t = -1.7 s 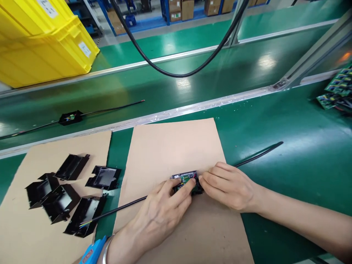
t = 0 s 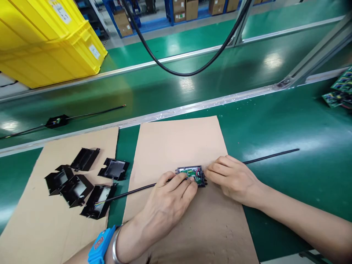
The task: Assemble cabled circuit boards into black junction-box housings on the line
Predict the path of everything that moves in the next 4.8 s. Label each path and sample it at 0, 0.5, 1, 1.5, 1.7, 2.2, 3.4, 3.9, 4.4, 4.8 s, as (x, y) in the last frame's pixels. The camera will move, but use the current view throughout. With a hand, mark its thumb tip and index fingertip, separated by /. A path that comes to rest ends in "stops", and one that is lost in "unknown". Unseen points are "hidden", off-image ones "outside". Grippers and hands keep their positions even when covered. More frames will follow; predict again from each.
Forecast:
black housing with cabled circuit board: (191, 177) (185, 180) (185, 179) (193, 175) (200, 182) (197, 176) (150, 81) stops
black plastic housing: (99, 201) (99, 201) (99, 201) (99, 201) (99, 201) (99, 201) (135, 180) (152, 182) (173, 185) (196, 187)
black plastic housing: (114, 169) (114, 169) (114, 169) (114, 169) (114, 169) (114, 169) (170, 193) (189, 185) stops
left hand: (186, 190)/(197, 183) (188, 188)/(195, 188) (188, 193)/(201, 185) (187, 192)/(203, 181) (172, 187)/(187, 172) (142, 176)/(147, 177) (128, 196)/(130, 180) unknown

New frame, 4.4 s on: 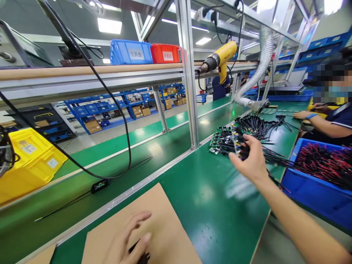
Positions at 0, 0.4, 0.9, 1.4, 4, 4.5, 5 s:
green circuit board with cables: (238, 141) (154, 205) (112, 216) (122, 211) outside outside outside
green circuit board with cables: hidden hidden hidden (114, 191) hidden outside outside
green circuit board with cables: hidden hidden hidden (100, 178) hidden outside outside
green circuit board with cables: hidden hidden hidden (66, 174) hidden outside outside
right hand: (231, 155)/(244, 138) outside/(180, 236) (156, 203)/(148, 198) (144, 208)/(162, 219) unknown

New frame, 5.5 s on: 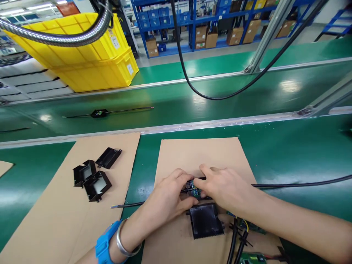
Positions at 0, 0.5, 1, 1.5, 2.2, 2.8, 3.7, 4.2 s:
black plastic housing: (197, 192) (200, 192) (200, 191) (206, 195) (210, 193) (206, 189) stops
green circuit board with cables: (195, 190) (203, 192) (203, 192) (209, 197) (216, 194) (208, 189) (207, 183) (207, 182)
left hand: (190, 201)/(196, 182) (189, 187)/(188, 196) (185, 184)/(182, 195) (184, 190)/(185, 191) (204, 211)/(216, 199) (196, 206)/(209, 196) (195, 204)/(205, 201) (194, 207)/(203, 201)
right hand: (205, 187)/(201, 186) (202, 187)/(198, 185) (202, 186)/(198, 186) (193, 194)/(193, 183) (216, 211)/(211, 185) (231, 187)/(229, 186) (223, 185)/(219, 193) (223, 184)/(225, 194)

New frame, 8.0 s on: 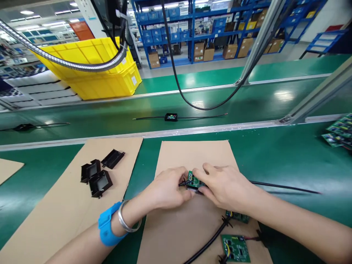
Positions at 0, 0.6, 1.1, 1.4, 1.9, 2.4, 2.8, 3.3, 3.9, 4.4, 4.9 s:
green circuit board with cables: (195, 180) (195, 183) (195, 185) (196, 186) (197, 186) (196, 187) (197, 187) (200, 190) (195, 191) (200, 185) (201, 186)
left hand: (192, 192)/(191, 182) (191, 196)/(192, 177) (192, 195)/(192, 177) (181, 185)/(184, 187) (181, 181)/(180, 189) (182, 182)/(180, 192) (184, 185)/(187, 186) (183, 184)/(188, 189) (187, 191)/(191, 185) (194, 207)/(202, 192) (195, 197)/(200, 195)
right hand: (202, 186)/(197, 178) (201, 184)/(199, 182) (199, 183)/(198, 183) (200, 182)/(196, 183) (199, 181)/(194, 182) (199, 183)/(196, 181) (195, 187)/(194, 177) (193, 191)/(191, 180) (198, 186)/(196, 186) (216, 192)/(209, 178) (215, 182)/(223, 189)

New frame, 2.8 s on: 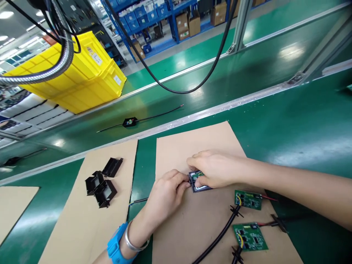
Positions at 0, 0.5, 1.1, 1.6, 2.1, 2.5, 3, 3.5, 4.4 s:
black plastic housing: (200, 181) (199, 187) (197, 185) (199, 181) (178, 175) (183, 174) (195, 176) (208, 169) (205, 174)
green circuit board with cables: (200, 180) (199, 186) (196, 184) (199, 180) (178, 175) (183, 173) (195, 175) (207, 168) (204, 173)
left hand: (185, 182)/(188, 182) (184, 181)/(191, 184) (189, 187)/(193, 179) (198, 204)/(205, 187) (198, 192)/(204, 188) (196, 194)/(204, 191) (195, 193)/(203, 192) (198, 194)/(204, 195) (198, 197)/(213, 180)
right hand: (197, 182)/(195, 171) (196, 186)/(192, 175) (200, 180)/(198, 180) (220, 184)/(211, 170) (217, 174)/(226, 180) (220, 174)/(224, 181) (221, 175)/(218, 177) stops

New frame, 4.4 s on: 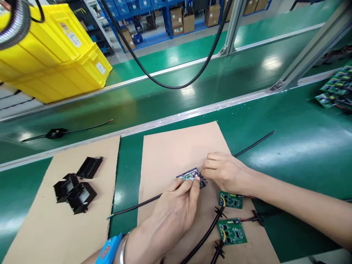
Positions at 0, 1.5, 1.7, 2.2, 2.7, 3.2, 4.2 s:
black plastic housing: (192, 179) (139, 103) stops
black plastic housing: (90, 167) (90, 167) (94, 167) (192, 188) (190, 190) (187, 192) (188, 188)
green circuit board with cables: (191, 177) (139, 103) stops
green circuit board with cables: (231, 200) (231, 200) (231, 200) (230, 197) (206, 192) (184, 188) (185, 185)
left hand: (185, 198)/(200, 181) (132, 145)/(129, 136) (96, 170)/(87, 159) (210, 210)/(203, 174) (191, 190)/(193, 183) (181, 201)/(177, 184) (183, 198)/(180, 180)
right hand: (208, 172)/(206, 179) (205, 123)/(200, 120) (210, 163)/(201, 157) (242, 198)/(239, 203) (202, 187)/(188, 179) (195, 189)/(183, 187) (191, 181)/(191, 183)

